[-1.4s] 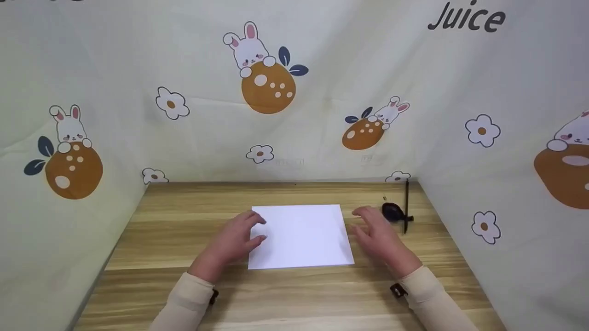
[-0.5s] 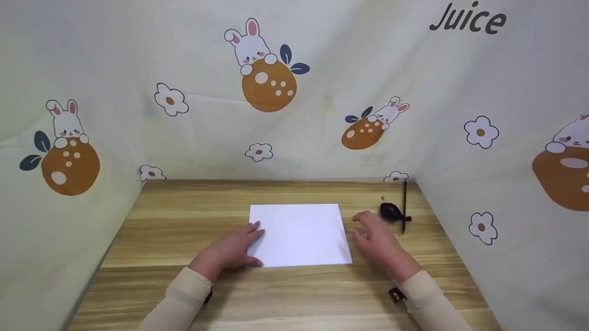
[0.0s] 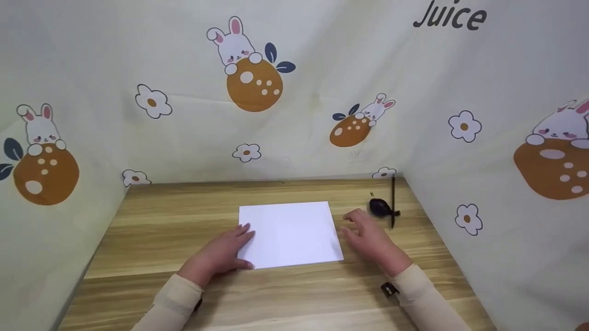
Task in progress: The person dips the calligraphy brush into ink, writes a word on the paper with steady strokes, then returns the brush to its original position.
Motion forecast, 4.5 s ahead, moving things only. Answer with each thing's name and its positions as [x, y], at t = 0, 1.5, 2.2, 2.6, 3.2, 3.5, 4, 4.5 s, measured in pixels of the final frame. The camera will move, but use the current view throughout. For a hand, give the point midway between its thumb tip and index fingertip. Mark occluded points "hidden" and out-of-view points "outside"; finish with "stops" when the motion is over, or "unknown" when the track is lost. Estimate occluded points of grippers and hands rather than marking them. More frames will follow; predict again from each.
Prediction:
black calligraphy brush: [393, 201] [393, 201] [394, 200] [396, 198] [403, 189] [397, 186] [404, 176] [400, 176]
right hand: [340, 227] [393, 204] [392, 207] [393, 206] [396, 195] [390, 193] [393, 185] [388, 188]

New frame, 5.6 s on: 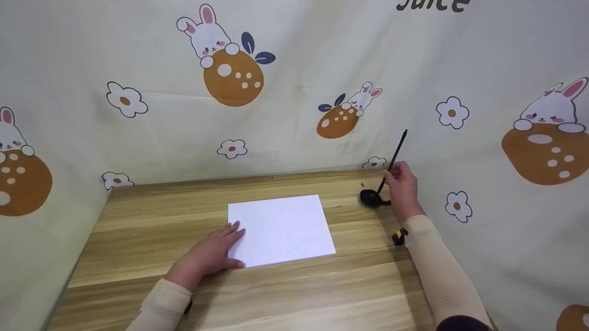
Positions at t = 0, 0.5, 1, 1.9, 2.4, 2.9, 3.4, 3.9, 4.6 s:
black calligraphy brush: [392, 162] [401, 158] [396, 157] [329, 160] [288, 170] [263, 177] [251, 183] [248, 187] [247, 193]
right hand: [382, 172] [392, 168] [383, 167] [317, 172] [277, 184] [254, 190] [244, 193] [242, 197] [241, 203]

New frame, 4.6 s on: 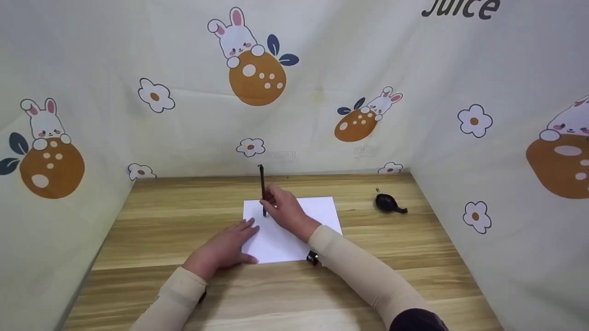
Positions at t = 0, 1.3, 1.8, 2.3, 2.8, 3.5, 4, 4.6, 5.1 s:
black calligraphy brush: [263, 190] [263, 207] [264, 210] [273, 189] [272, 186] [271, 189] [272, 194] [273, 200] [272, 202]
right hand: [257, 201] [256, 220] [258, 222] [264, 201] [264, 196] [263, 200] [265, 205] [265, 213] [266, 217]

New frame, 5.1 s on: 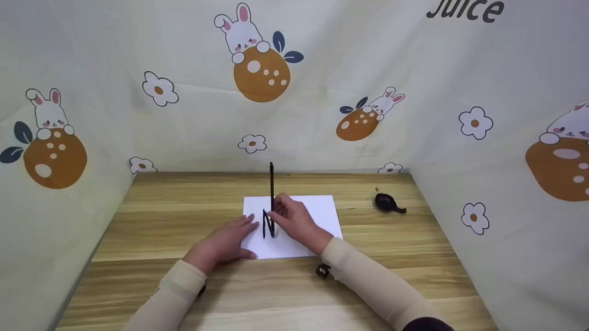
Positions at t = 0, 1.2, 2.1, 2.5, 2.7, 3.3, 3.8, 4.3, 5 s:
black calligraphy brush: [272, 199] [273, 192] [273, 181] [274, 176] [274, 175] [281, 170] [284, 175] [283, 178] [282, 184]
right hand: [266, 214] [266, 206] [266, 193] [267, 188] [267, 186] [272, 182] [276, 187] [275, 189] [274, 195]

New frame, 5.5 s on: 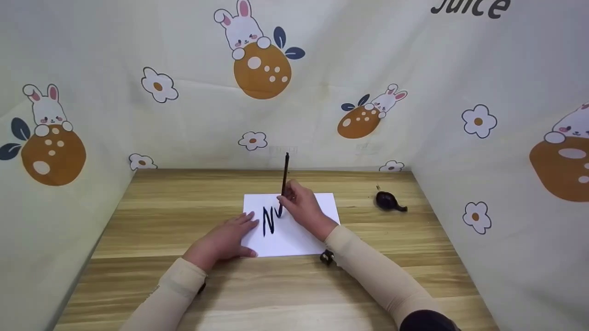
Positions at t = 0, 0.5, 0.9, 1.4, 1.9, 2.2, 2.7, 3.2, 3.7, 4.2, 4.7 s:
black calligraphy brush: [283, 186] [283, 189] [282, 192] [283, 191] [285, 189] [286, 185] [289, 178] [291, 174] [295, 170] [298, 172] [297, 174]
right hand: [276, 198] [276, 203] [276, 208] [277, 208] [277, 204] [279, 201] [282, 192] [283, 186] [287, 182] [290, 185] [289, 186]

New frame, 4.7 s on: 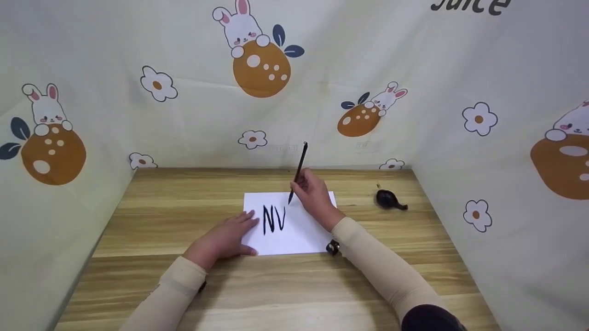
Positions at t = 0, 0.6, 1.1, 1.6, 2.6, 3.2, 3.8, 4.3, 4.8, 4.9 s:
black calligraphy brush: [297, 173] [295, 175] [295, 178] [294, 182] [295, 192] [295, 196] [302, 190] [307, 182] stops
right hand: [289, 185] [287, 187] [287, 188] [287, 194] [288, 207] [287, 212] [293, 205] [297, 196] stops

